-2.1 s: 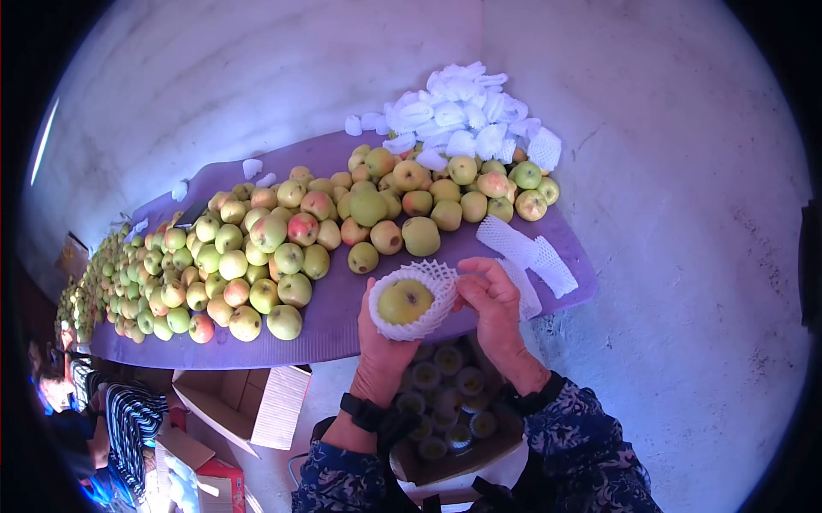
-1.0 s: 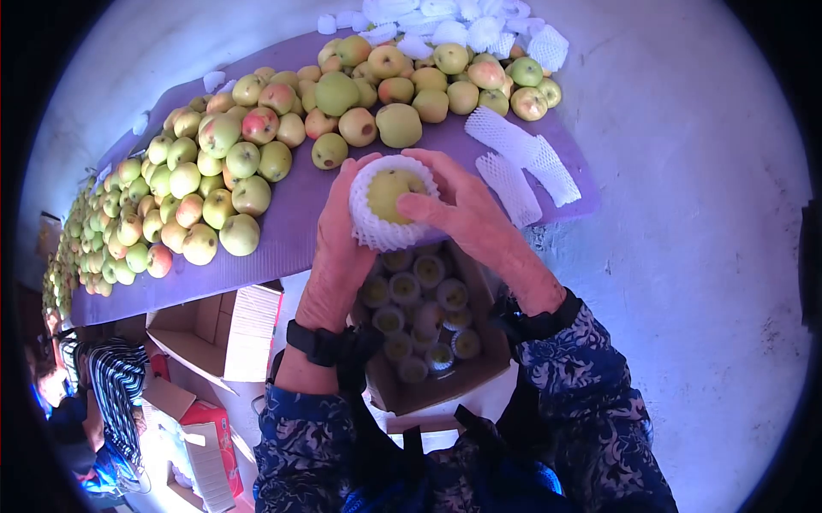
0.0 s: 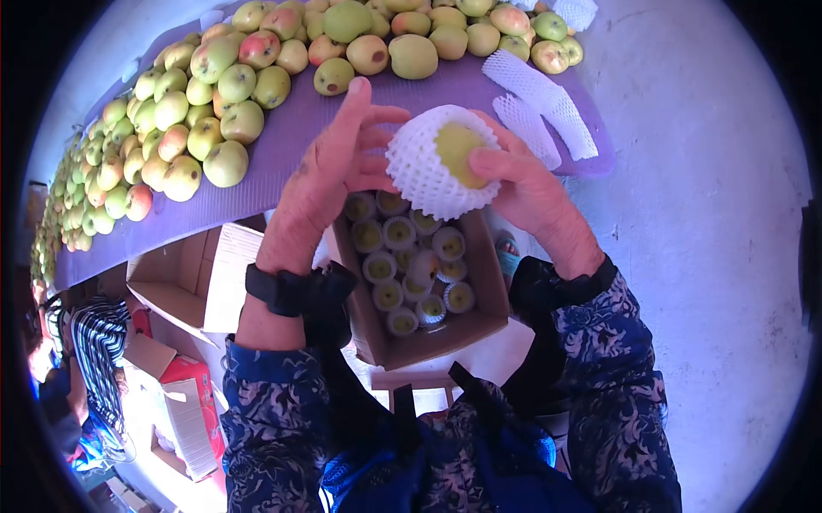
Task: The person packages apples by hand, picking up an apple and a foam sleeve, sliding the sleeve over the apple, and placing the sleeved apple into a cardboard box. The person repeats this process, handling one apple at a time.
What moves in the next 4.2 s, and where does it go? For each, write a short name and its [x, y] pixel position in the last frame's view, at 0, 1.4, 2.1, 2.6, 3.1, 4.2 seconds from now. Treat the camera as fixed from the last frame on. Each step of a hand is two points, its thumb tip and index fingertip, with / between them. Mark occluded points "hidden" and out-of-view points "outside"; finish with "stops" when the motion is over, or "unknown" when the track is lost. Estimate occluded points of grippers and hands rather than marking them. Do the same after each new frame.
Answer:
yellow-green apple in white foam sleeve: [444, 160] [456, 285] [450, 299] [441, 297] [437, 302] [419, 297]
orange-yellow apple in white foam sleeve: [423, 267] [423, 267] [438, 255] [431, 254] stops
left hand: [363, 82]/[408, 121] [413, 275]/[405, 259] [437, 272]/[412, 252] [416, 268]/[402, 249] [413, 263]/[402, 250] [414, 262]/[400, 253]
right hand: [468, 154]/[437, 121] [452, 282]/[463, 268] [445, 294]/[447, 287] [437, 291]/[446, 286] [430, 298]/[443, 288] [415, 292]/[414, 292]

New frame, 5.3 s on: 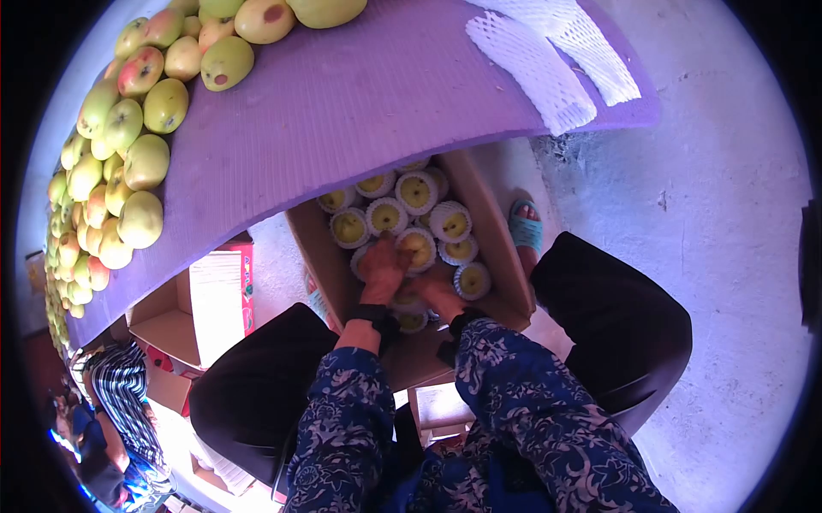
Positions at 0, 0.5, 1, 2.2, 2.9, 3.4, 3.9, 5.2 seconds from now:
yellow-green apple in white foam sleeve: [410, 296] [404, 305] [396, 305] [408, 315] [407, 316] [411, 314] [437, 295] [425, 272]
right hand: [400, 294]/[418, 266] [387, 298]/[396, 276] [373, 294]/[388, 267] [383, 287]/[386, 278] [379, 288]/[383, 275] [390, 316]/[395, 292] [427, 300]/[439, 273] [425, 279]/[423, 253]

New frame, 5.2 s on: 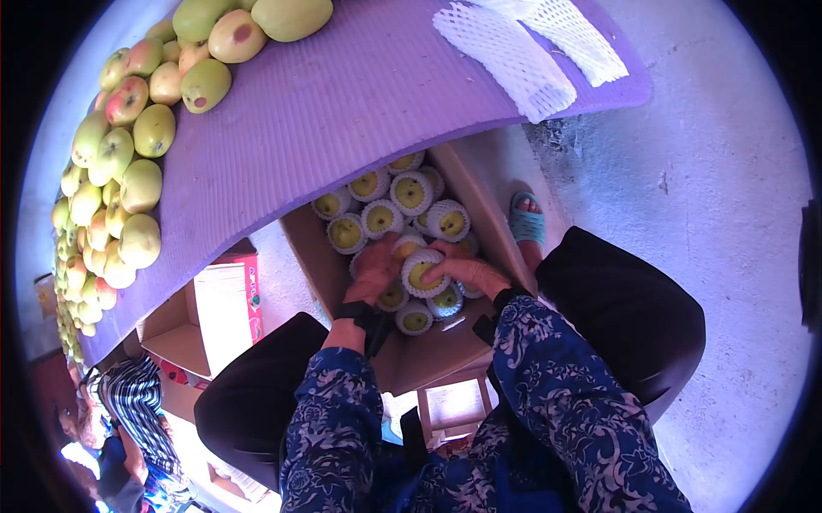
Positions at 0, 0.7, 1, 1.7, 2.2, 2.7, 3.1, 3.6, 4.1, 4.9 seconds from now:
yellow-green apple in white foam sleeve: [424, 273] [427, 270] [429, 270] [416, 310] [405, 307] [406, 303] [408, 300] [406, 266] [401, 262] [401, 261]
orange-yellow apple in white foam sleeve: [408, 249] [409, 249] [410, 248] [391, 292] hidden hidden hidden [387, 300] stops
left hand: [400, 260]/[397, 237] [401, 258]/[396, 239] [404, 260]/[397, 240] [389, 292]/[384, 283] [375, 286]/[372, 277] [377, 287]/[375, 269] [375, 286]/[374, 270] [371, 293]/[369, 274] [371, 294]/[369, 274] [372, 289]/[374, 285]
right hand: [424, 280]/[422, 254] [427, 277]/[424, 251] [428, 276]/[425, 250] [411, 306]/[403, 300] [401, 306]/[395, 294] [404, 299]/[396, 288] [404, 296]/[397, 289] [403, 275]/[405, 248] [393, 268]/[408, 243] [402, 285]/[408, 240]

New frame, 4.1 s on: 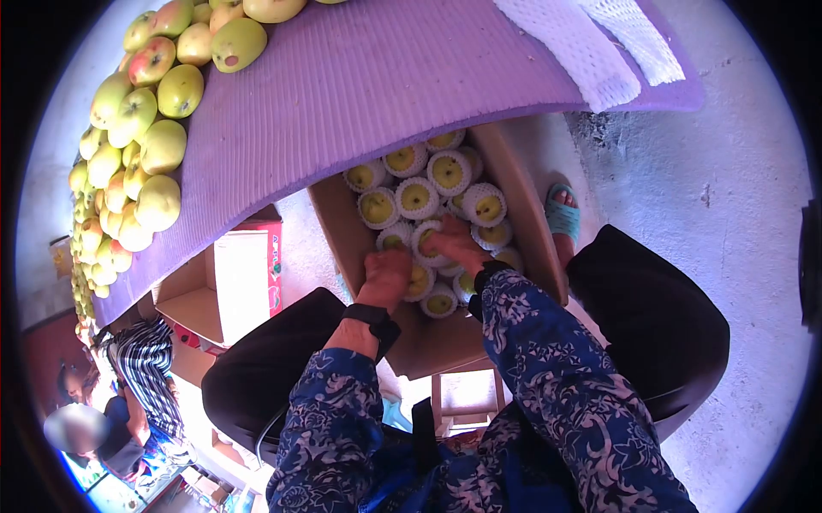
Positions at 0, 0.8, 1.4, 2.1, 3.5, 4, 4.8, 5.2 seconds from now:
white foam net sleeve: [573, 45] [573, 45] [573, 45] [573, 45] [573, 45] [573, 45] [573, 45] outside
right hand: [423, 248]/[440, 224] [431, 266]/[441, 221] [434, 265]/[444, 217] [455, 283]/[465, 282] [466, 238]/[495, 223] [436, 324]/[440, 301] [456, 68]/[481, 23] [568, 53]/outside

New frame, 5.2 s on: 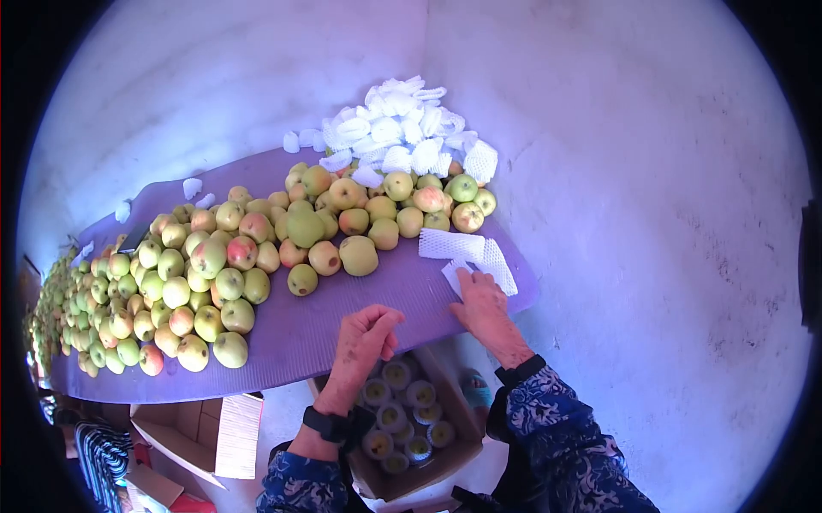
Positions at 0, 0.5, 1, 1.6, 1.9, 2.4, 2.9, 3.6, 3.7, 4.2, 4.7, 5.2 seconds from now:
white foam net sleeve: [457, 273] [461, 273] [408, 304] [403, 338] [387, 345] [291, 301] [314, 307] [367, 307] [366, 307] [374, 299] [372, 310] [368, 297]
large yellow apple with brown marks: [358, 255] [358, 255] [358, 255] [358, 255] [358, 255] [354, 257] [370, 258] [426, 276] [425, 275] [428, 284] [417, 302] [396, 324]
left hand: [394, 315]/[404, 323] [398, 315]/[405, 319] [404, 307]/[391, 288] [375, 319]/[387, 322] [360, 332]/[364, 327] [267, 307]/[265, 305] [291, 301]/[286, 306] [353, 302]/[351, 292] [355, 297]/[346, 288] [362, 294]/[356, 284] [376, 307]/[366, 308] [376, 304]/[371, 301]
right hand: [453, 309]/[462, 280] [467, 287]/[472, 273] [419, 306]/[420, 290] [403, 331]/[392, 322] [384, 332]/[380, 322] [351, 279]/[337, 241] [360, 265]/[369, 236] [441, 270]/[423, 255] [440, 270]/[424, 254] [446, 275]/[423, 265] [436, 313]/[412, 280] [411, 341]/[396, 292]

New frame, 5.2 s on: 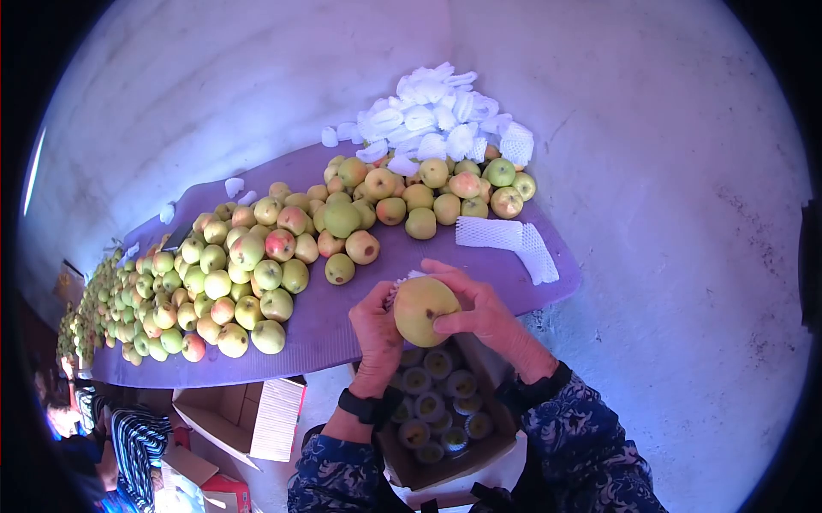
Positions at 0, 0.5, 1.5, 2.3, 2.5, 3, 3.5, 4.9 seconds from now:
white foam net sleeve: [402, 285] [399, 280] [405, 273] [437, 273] [429, 269] [417, 262] [419, 271] [415, 326]
large yellow apple with brown marks: [425, 312] [431, 308] [421, 309] [435, 311] [432, 306] [427, 298] [406, 292] [427, 308]
left hand: [406, 291]/[401, 289] [400, 290]/[405, 294] [436, 333]/[406, 290] [446, 335]/[419, 291] [441, 325]/[411, 286] [443, 310]/[404, 276] [423, 302]/[381, 277] [394, 312]/[390, 291]
right hand: [434, 329]/[422, 279] [434, 326]/[429, 282] [444, 322]/[433, 270] [444, 292]/[448, 286] [454, 292]/[448, 284] [448, 290]/[455, 283] [439, 306]/[444, 288] [432, 321]/[423, 279]

